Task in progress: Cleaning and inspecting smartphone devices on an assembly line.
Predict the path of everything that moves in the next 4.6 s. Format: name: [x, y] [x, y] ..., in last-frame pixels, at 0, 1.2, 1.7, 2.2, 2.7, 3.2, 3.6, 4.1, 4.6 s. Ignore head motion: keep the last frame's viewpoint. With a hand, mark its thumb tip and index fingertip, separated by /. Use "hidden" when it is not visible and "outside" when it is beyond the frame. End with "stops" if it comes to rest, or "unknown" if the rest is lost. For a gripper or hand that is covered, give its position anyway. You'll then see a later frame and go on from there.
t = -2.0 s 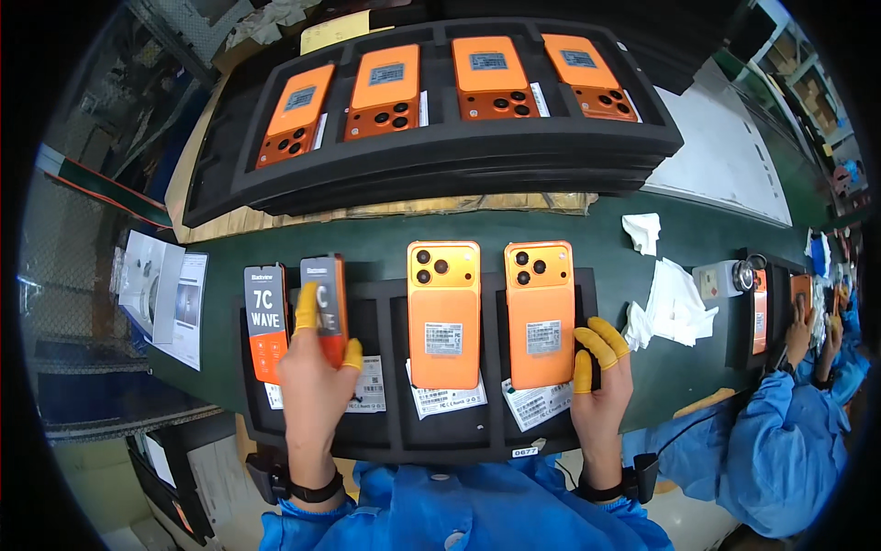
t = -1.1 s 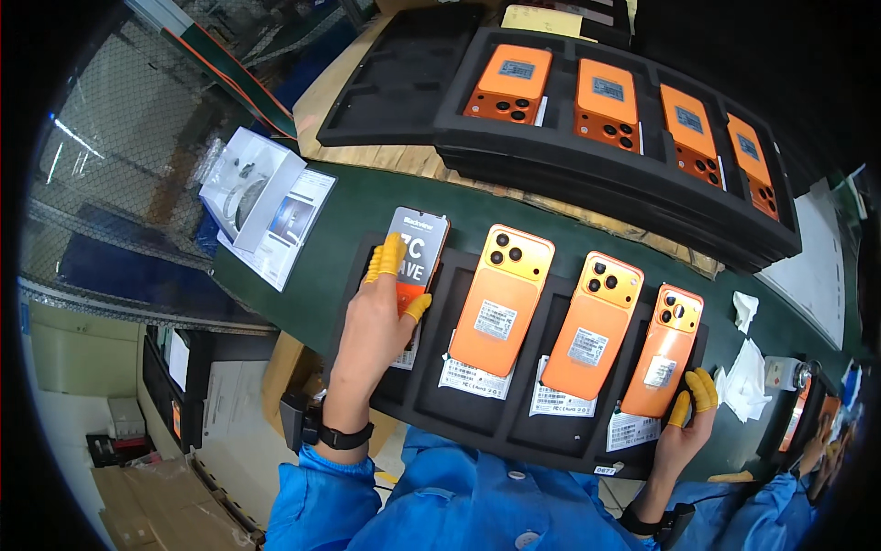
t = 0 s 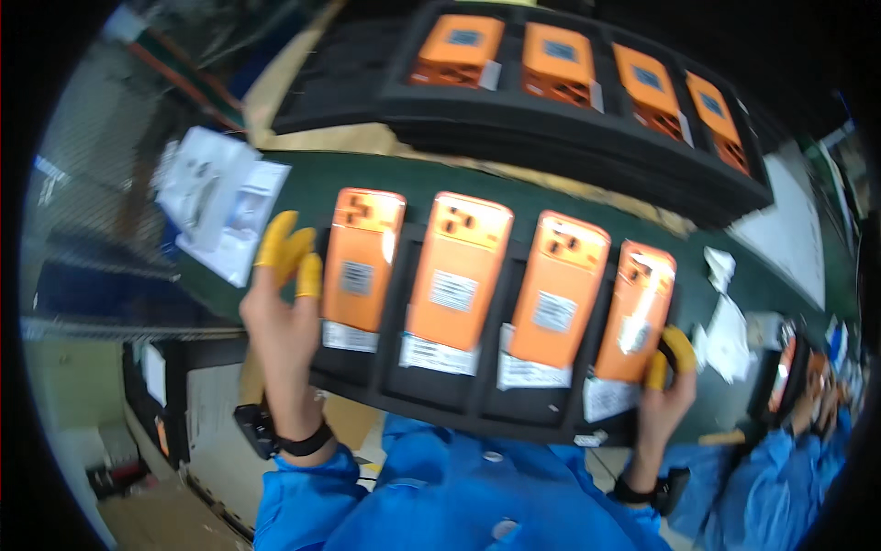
clear protective film: hidden hidden [626, 313] [730, 186] [578, 453] [509, 469] [518, 439] [529, 419] [532, 434]
clear protective film: hidden hidden hidden hidden hidden hidden [558, 291] [617, 190] [532, 427]
left hand: [309, 263]/[287, 219] [541, 428]/[558, 412] [575, 417]/[584, 396] [586, 416]/[587, 393] [569, 452]/[575, 423] [497, 446]/[494, 429] [510, 416]/[506, 402] [513, 402]/[507, 390] [518, 427]/[511, 396]
right hand: [661, 356]/[669, 338] [594, 400]/[588, 379] [625, 350]/[629, 333] [799, 161]/[793, 147] [597, 467]/[608, 436] [524, 369]/[507, 354] [555, 344]/[548, 328] [661, 158]/[653, 138] [566, 429]/[558, 410]

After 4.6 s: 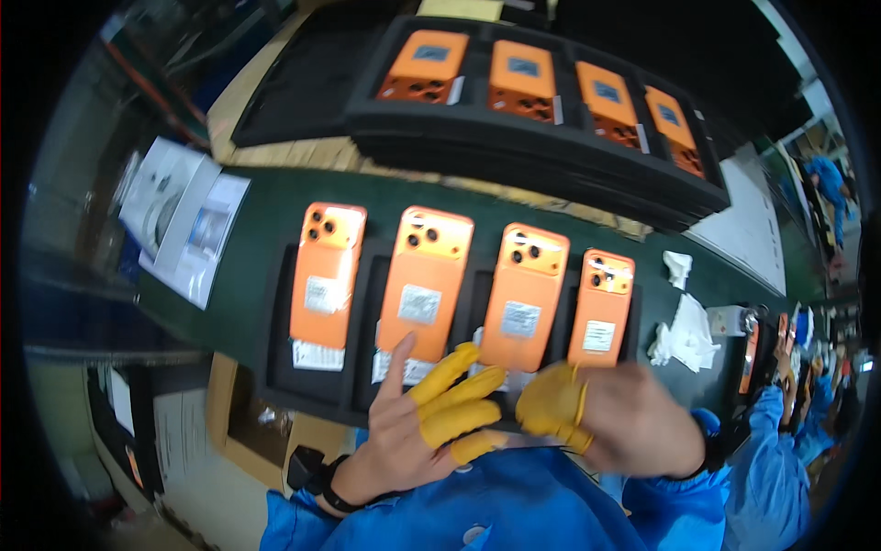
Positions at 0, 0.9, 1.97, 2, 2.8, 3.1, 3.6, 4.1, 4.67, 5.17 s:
clear protective film: [516, 441] hidden hidden hidden [343, 402] [354, 405] [363, 399] [331, 422] [393, 448] [235, 400]
clear protective film: hidden [434, 282] [366, 452] [363, 453] hidden hidden hidden hidden hidden hidden
clear protective film: hidden hidden hidden hidden [334, 271] [340, 270] [411, 97] [327, 400] hidden hidden
left hand: [501, 435]/[492, 405] [410, 416]/[400, 407] [377, 429]/[362, 404] [377, 431]/[362, 406] [321, 400]/[309, 386] [329, 375]/[324, 364] [331, 382]/[325, 368] [344, 459]/[323, 438] [364, 504]/[350, 484] [218, 407]/[212, 400]
right hand: [550, 433]/[541, 415] [423, 341]/[417, 330] [386, 451]/[360, 428] [379, 457]/[349, 432] [336, 329]/[315, 317] [349, 298]/[336, 284] [449, 20]/[449, 15] [390, 486]/[337, 465] [414, 461]/[385, 431] [499, 420]/[527, 324]

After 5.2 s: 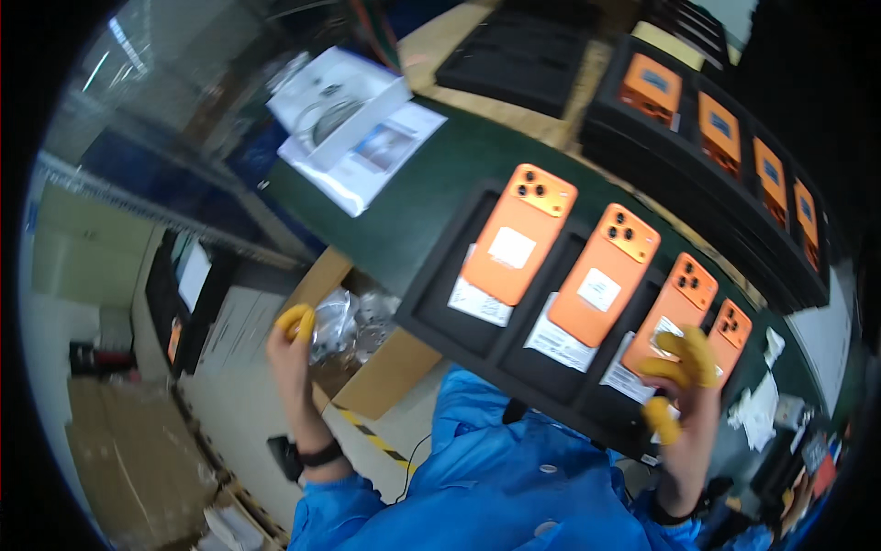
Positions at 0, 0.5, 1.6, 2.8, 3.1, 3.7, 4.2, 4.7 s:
small crumpled white wipe: [738, 412] [738, 412] [808, 409] [722, 319] [720, 323] [738, 316] [708, 346] [727, 341]
left hand: [310, 322]/[306, 313] [280, 270]/[278, 260] [647, 403]/[665, 397] [662, 429]/[675, 412] [654, 432]/[662, 417] [648, 431]/[664, 412] [654, 426]/[665, 413] [655, 427]/[670, 411]
right hand: [635, 408]/[676, 334] [739, 435]/[753, 422] [797, 420]/[805, 417] [706, 362]/[718, 323] [703, 365]/[713, 331] [725, 354]/[738, 329] [698, 368]/[701, 349] [711, 367]/[720, 343]

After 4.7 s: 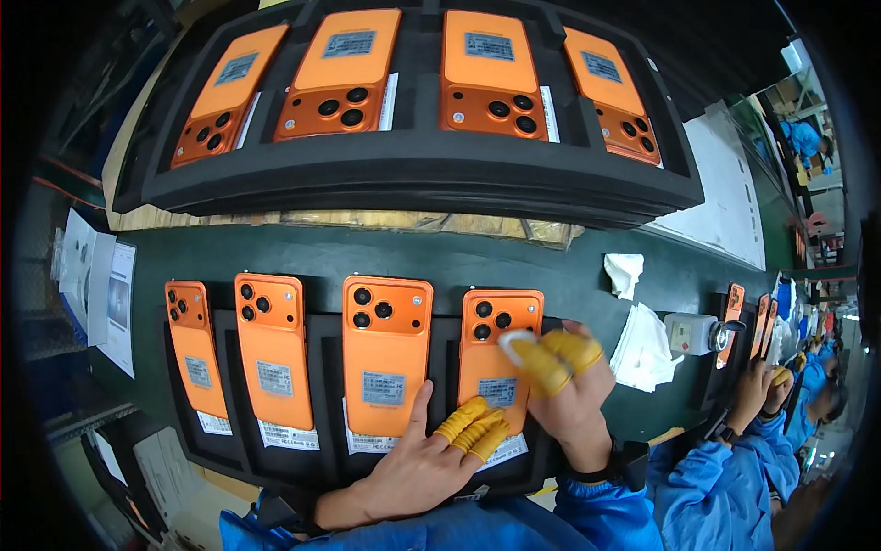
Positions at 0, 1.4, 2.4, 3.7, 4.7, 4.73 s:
small crumpled white wipe: [515, 343] [496, 297] [488, 294] [568, 381] [465, 366] [465, 366]
left hand: [475, 456]/[490, 429] [471, 452]/[484, 424] [467, 450]/[484, 426] [185, 409]/[158, 375] [456, 490]/[450, 473] [454, 487]/[448, 471]
right hand: [517, 369]/[513, 342] [524, 326]/[512, 298] [521, 326]/[508, 301] [581, 378]/[582, 362] [488, 395]/[480, 368] [487, 395]/[480, 367]

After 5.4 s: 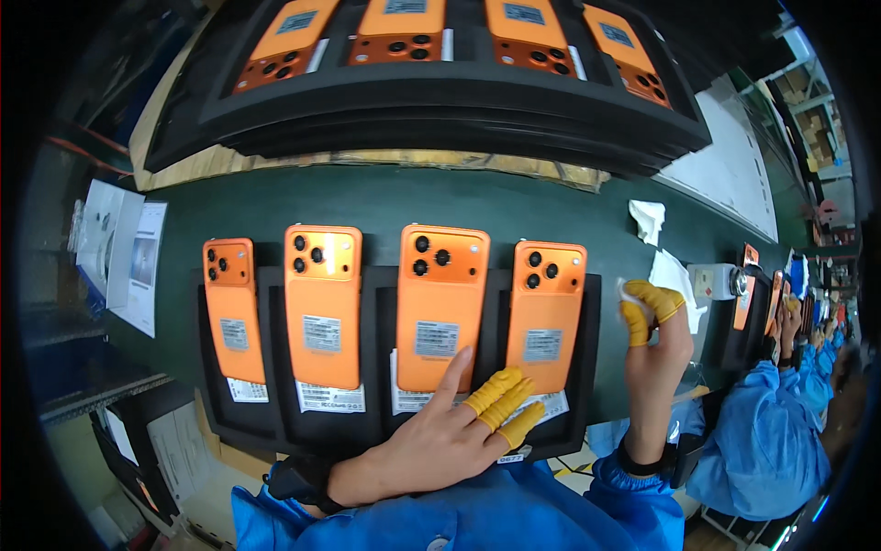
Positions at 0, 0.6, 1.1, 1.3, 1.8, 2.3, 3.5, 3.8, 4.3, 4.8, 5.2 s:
small crumpled white wipe: [626, 292] [448, 279] [440, 238] [425, 266] [473, 271] [448, 244] [461, 262] [481, 284] [493, 241] [449, 249] [423, 284]
left hand: [499, 437]/[514, 409] [468, 418]/[475, 377] [457, 411]/[466, 374] [455, 412]/[471, 378] [457, 407]/[471, 370] [453, 408]/[468, 370] [443, 406]/[467, 369] [443, 407]/[464, 370] [448, 406]/[460, 377] stops
right hand: [626, 308]/[638, 286] [479, 314]/[453, 267] [466, 276]/[445, 231] [461, 301]/[430, 257] [486, 295]/[476, 259] [485, 262]/[459, 236] [482, 292]/[453, 268] [503, 308]/[471, 289] [496, 258]/[504, 237] [472, 272]/[455, 238] [454, 305]/[427, 284]

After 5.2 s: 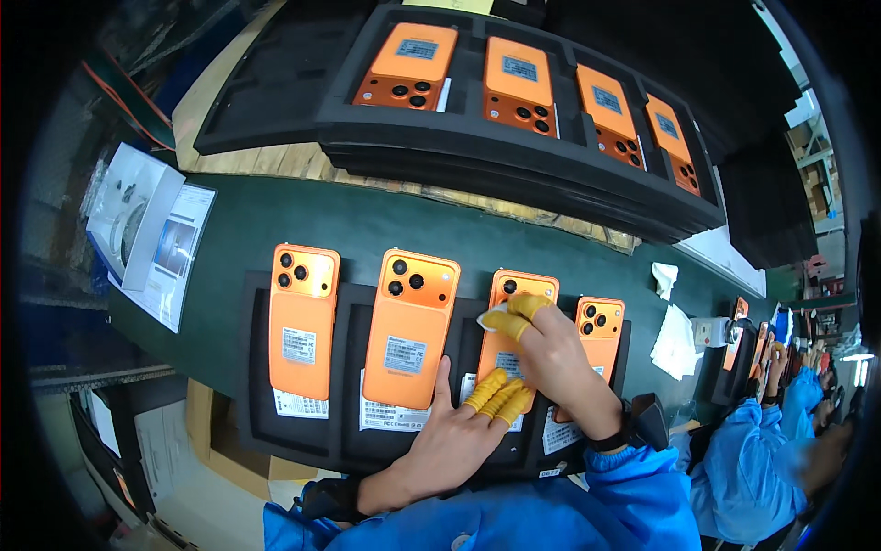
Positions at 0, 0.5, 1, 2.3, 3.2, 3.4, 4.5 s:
small crumpled white wipe: [489, 318] [459, 285] [407, 263] [461, 234] [448, 310] [391, 293] [450, 279]
left hand: [488, 432]/[503, 403] [430, 413]/[430, 373] [438, 428]/[429, 405] [428, 415]/[433, 395] [423, 417]/[436, 391] [421, 414]/[432, 388] [427, 407]/[432, 377]
right hand: [513, 339]/[494, 319] [480, 302]/[467, 272] [441, 298]/[416, 261] [477, 244]/[469, 217] [480, 326]/[440, 307] [442, 315]/[404, 292] [478, 306]/[453, 272]

